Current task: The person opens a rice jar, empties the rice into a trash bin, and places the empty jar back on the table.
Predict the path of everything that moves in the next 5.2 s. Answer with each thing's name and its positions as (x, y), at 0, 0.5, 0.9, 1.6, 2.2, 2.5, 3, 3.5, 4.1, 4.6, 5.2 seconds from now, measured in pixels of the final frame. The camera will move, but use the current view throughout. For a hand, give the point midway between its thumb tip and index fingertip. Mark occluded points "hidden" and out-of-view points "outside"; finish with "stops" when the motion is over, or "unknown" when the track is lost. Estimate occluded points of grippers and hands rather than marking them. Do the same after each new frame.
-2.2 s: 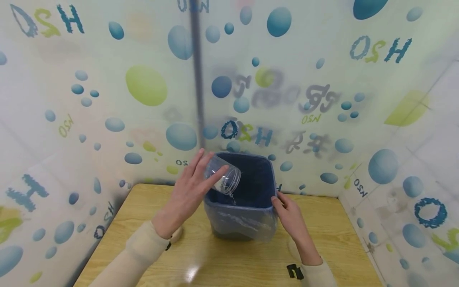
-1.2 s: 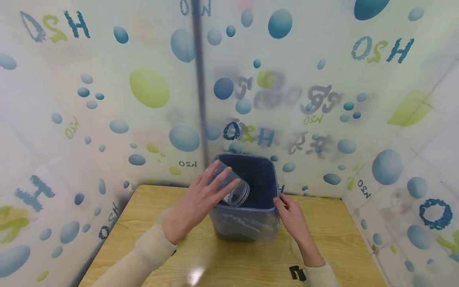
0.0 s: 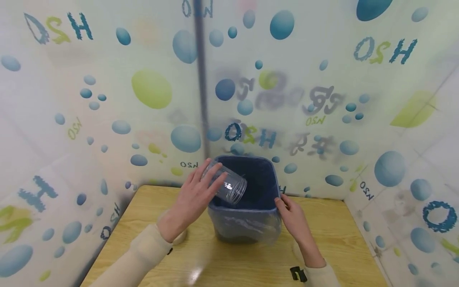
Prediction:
clear open plastic jar: (227, 183) (225, 181) (225, 179) (231, 187) (230, 184) (229, 181) (223, 179) (220, 182) (216, 184) (202, 183) (182, 187)
left hand: (215, 181) (214, 181) (209, 179) (217, 184) (217, 180) (216, 181) (211, 179) (209, 182) (206, 187) (195, 186) (180, 188)

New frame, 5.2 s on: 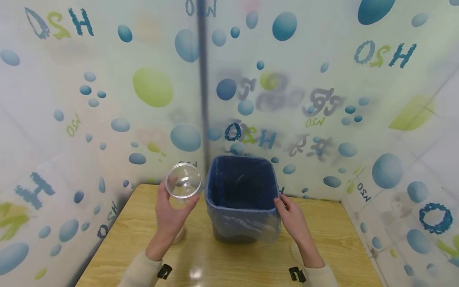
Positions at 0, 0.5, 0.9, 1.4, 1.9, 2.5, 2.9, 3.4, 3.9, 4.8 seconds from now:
clear open plastic jar: (182, 187) (163, 191) (149, 197) (139, 204) (134, 213) (135, 218) (136, 220) stops
left hand: (180, 188) (162, 192) (147, 197) (135, 206) (129, 216) (130, 221) (132, 224) (132, 226) (133, 225) (123, 227)

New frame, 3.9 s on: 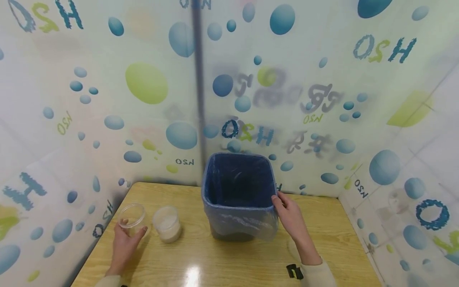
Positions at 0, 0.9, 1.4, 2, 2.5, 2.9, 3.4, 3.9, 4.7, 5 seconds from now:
clear jar of white rice: (167, 225) (167, 225) (167, 225) (167, 225) (167, 225) (167, 225) (166, 222) (167, 222) (172, 217) (179, 216)
translucent screw-on jar lid: (165, 218) (165, 218) (165, 218) (165, 218) (165, 218) (165, 218) (165, 218) (165, 218) (172, 210) (180, 209)
left hand: (129, 224) (119, 226) (124, 221) (153, 225) (159, 227) (160, 228) (165, 225) (164, 224) (171, 218) (176, 217)
right hand: (270, 192) (274, 191) (281, 194) (292, 199) (302, 207) (301, 212) (299, 214) (299, 215) (302, 213) (303, 211)

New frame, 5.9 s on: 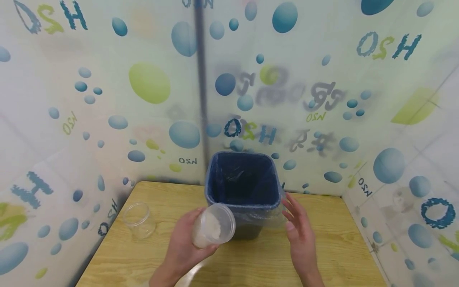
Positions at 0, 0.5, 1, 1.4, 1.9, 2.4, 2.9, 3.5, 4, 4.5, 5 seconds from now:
clear jar of white rice: (212, 227) (229, 232) (232, 233) stops
translucent screw-on jar lid: (218, 223) (240, 229) (246, 229) (248, 229) (247, 229) (249, 229) stops
left hand: (207, 227) (223, 233) (229, 234) (231, 233) (233, 234) (234, 237) (235, 239) (235, 239) (233, 238) stops
right hand: (284, 207) (254, 216) (240, 219) (238, 218) (238, 217) (238, 221) (239, 224) (236, 231) (238, 232) (245, 226) (240, 223)

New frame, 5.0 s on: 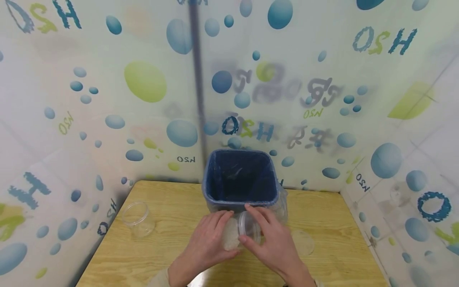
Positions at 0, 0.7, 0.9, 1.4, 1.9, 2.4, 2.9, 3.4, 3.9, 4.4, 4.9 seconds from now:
right hand: (238, 220) (239, 228) (238, 232) (246, 219) (243, 222) (243, 225) (243, 230) (245, 221) (239, 220) (238, 227) (241, 224)

